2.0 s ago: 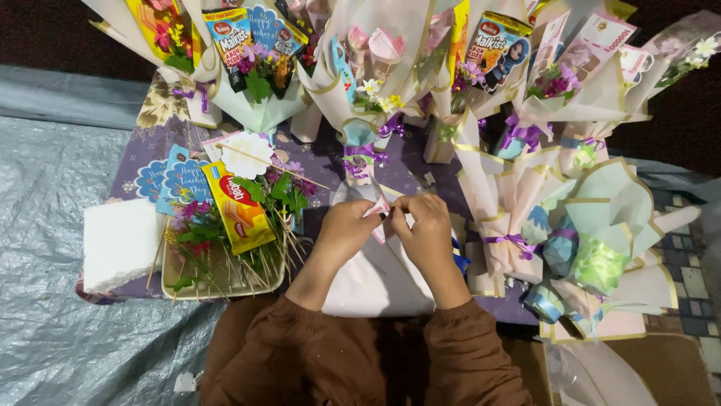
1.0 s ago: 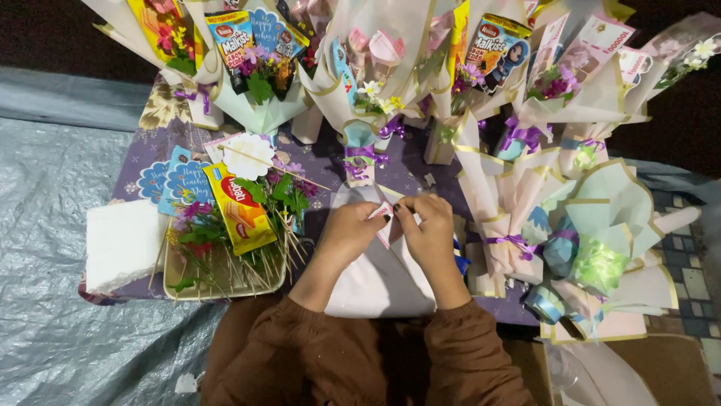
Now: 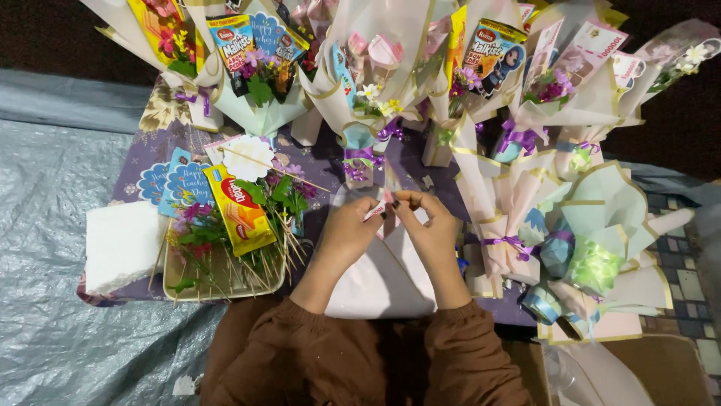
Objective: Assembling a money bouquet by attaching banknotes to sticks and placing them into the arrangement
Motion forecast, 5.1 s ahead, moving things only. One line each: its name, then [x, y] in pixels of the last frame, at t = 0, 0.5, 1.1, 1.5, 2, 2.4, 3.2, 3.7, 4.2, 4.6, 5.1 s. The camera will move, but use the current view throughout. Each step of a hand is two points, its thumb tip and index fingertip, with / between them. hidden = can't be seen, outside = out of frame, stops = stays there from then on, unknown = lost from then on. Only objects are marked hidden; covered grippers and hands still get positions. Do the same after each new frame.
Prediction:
pink banknote: [385, 204] [384, 194] [396, 190] [393, 188] [377, 199] [376, 197] [362, 181] stops
left hand: [381, 220]/[385, 215] [388, 209]/[389, 211] [389, 209]/[393, 218] [393, 205]/[390, 211] [388, 201]/[388, 215] [386, 200]/[387, 203] [367, 194]/[365, 187] [366, 195]/[366, 189] [367, 194]/[369, 196] [365, 193]/[366, 189] [365, 193]/[366, 187]
right hand: [396, 206]/[399, 196] [394, 203]/[393, 202] [418, 195]/[414, 194] [419, 193]/[414, 193] [415, 197]/[413, 198] [433, 190]/[428, 191] [431, 184]/[430, 184] [430, 183]/[433, 180] [423, 185]/[427, 182] [421, 191]/[427, 188] [422, 194]/[422, 192]

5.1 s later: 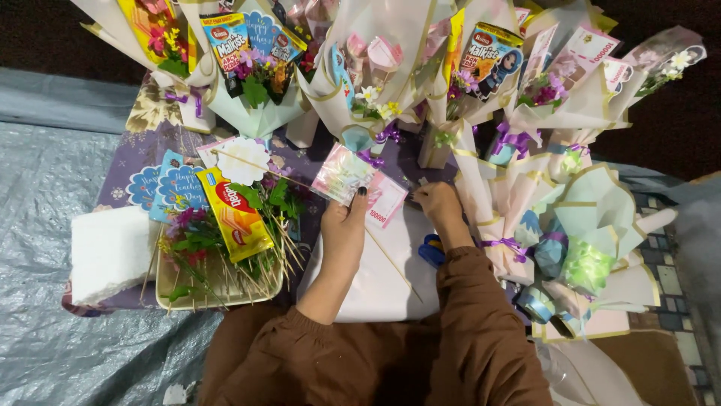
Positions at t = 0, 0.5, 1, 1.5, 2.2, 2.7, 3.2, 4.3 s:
pink banknote: [359, 185] [360, 185] [379, 201] [395, 214] [388, 210] [376, 210] [367, 201] [372, 215]
left hand: [362, 199]/[362, 192] [362, 198]/[361, 188] [384, 212]/[379, 222] [383, 218]/[383, 215] [383, 222]/[376, 227] [374, 207]/[368, 228] [358, 195]/[363, 216] [364, 201]/[366, 217]
right hand: [415, 197]/[415, 195] [422, 194]/[418, 193] [419, 181]/[408, 189] [415, 206]/[410, 210] [406, 203]/[403, 200] [399, 207]/[413, 181] [379, 213]/[370, 205] [378, 224]/[374, 222]

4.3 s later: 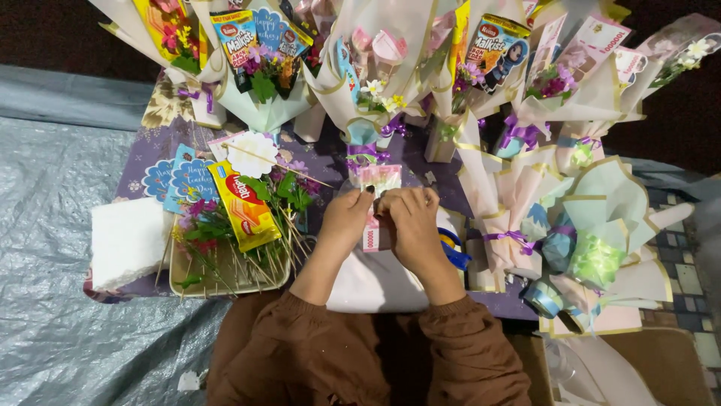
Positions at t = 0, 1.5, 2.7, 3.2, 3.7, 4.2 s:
pink banknote: [379, 206] [380, 211] [381, 200] [379, 203] [379, 204] [345, 179]
left hand: [371, 193]/[373, 209] [372, 198]/[375, 211] [375, 196]/[381, 202] [372, 198]/[375, 202] [373, 197]/[377, 200] [334, 178]/[335, 168]
right hand: [384, 215]/[380, 212] [381, 212]/[375, 216] [386, 207]/[377, 210] [387, 213]/[381, 214] [392, 215]/[391, 214] [417, 215]/[417, 215]

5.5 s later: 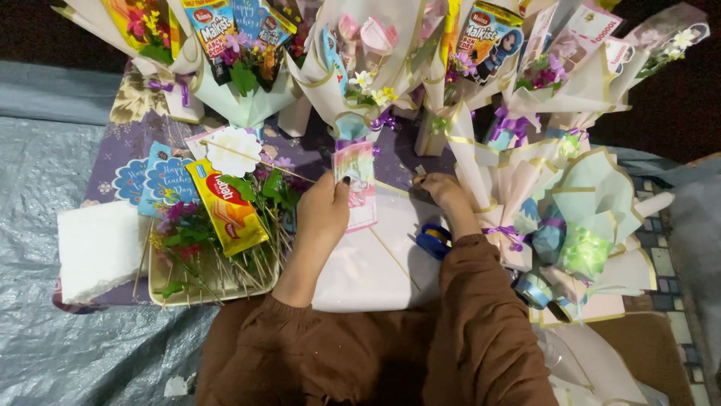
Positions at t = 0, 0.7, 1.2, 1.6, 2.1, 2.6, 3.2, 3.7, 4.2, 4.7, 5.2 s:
pink banknote: [356, 186] [357, 187] [358, 188] [361, 190] [360, 190] [360, 190] [361, 189] [373, 197] [372, 213] [377, 225] [377, 223]
left hand: [346, 185]/[346, 185] [349, 184]/[349, 185] [351, 186]/[350, 188] [354, 187]/[354, 190] [352, 188]/[353, 188] [352, 188]/[352, 189] [353, 186]/[351, 193] [363, 195]/[362, 207] [373, 195]/[371, 191] [376, 206]/[375, 210] [375, 202]/[376, 198]
right hand: [422, 185]/[423, 183] [416, 188]/[417, 179] [419, 184]/[422, 181] [425, 183]/[420, 176] [431, 176]/[429, 167] [427, 186]/[427, 181] [431, 187]/[425, 182] [387, 190]/[386, 191] [388, 207]/[384, 213] [393, 199]/[392, 203] [382, 202]/[389, 195]

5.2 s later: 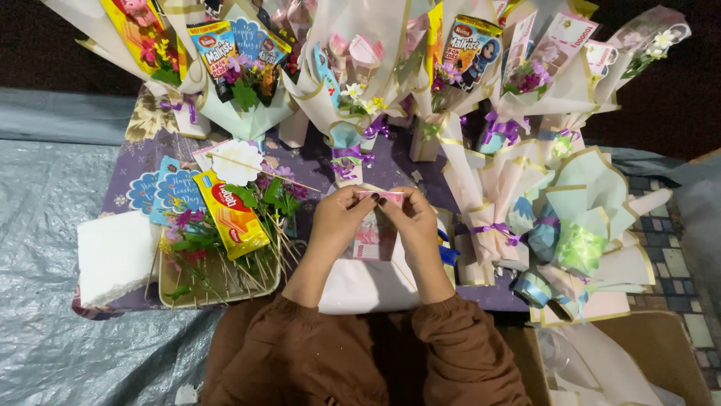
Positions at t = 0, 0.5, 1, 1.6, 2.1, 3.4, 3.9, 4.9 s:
pink banknote: [375, 222] [378, 226] [379, 225] [374, 227] [375, 229] [362, 226] [360, 228] [360, 234]
left hand: [372, 203]/[374, 199] [370, 202]/[375, 199] [380, 214]/[380, 208] [375, 207]/[375, 212] [368, 202]/[370, 205] [367, 196]/[370, 208] [378, 217]/[373, 219] [374, 219]/[367, 223]
right hand: [378, 202]/[385, 196] [395, 190]/[393, 197] [404, 188]/[399, 194] [389, 201]/[393, 190] [382, 211]/[387, 181] [374, 206]/[375, 196] stops

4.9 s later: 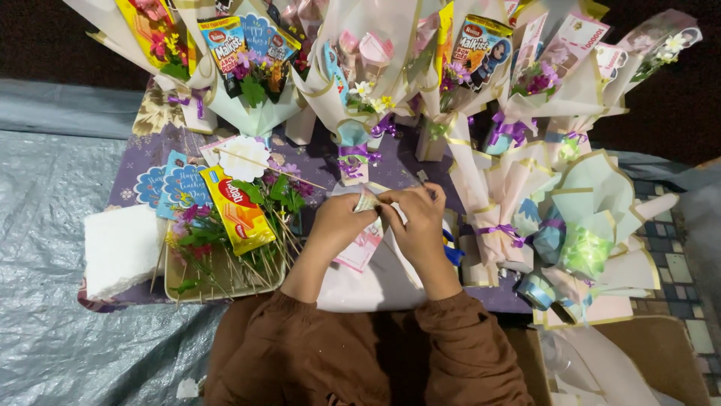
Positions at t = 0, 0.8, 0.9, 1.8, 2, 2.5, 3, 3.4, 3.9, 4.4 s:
pink banknote: [364, 231] [364, 234] [366, 233] [367, 233] [369, 232] [381, 234] [387, 221] [392, 217] [391, 214] [378, 204]
left hand: [378, 216]/[370, 220] [383, 223]/[370, 229] [383, 221]/[369, 229] [379, 223]/[372, 227] [380, 222]/[372, 229] [392, 207]/[374, 227] [377, 199]/[383, 196] [376, 198]/[383, 193] [364, 195]/[371, 193] [354, 181]/[361, 180]
right hand: [381, 200]/[381, 197] [392, 202]/[388, 203] [394, 204]/[389, 206] [382, 200]/[382, 199] [389, 198]/[387, 202] [389, 199]/[388, 199] [408, 188]/[404, 189] [414, 188]/[412, 188] [431, 175]/[430, 174] [427, 181]/[429, 179]

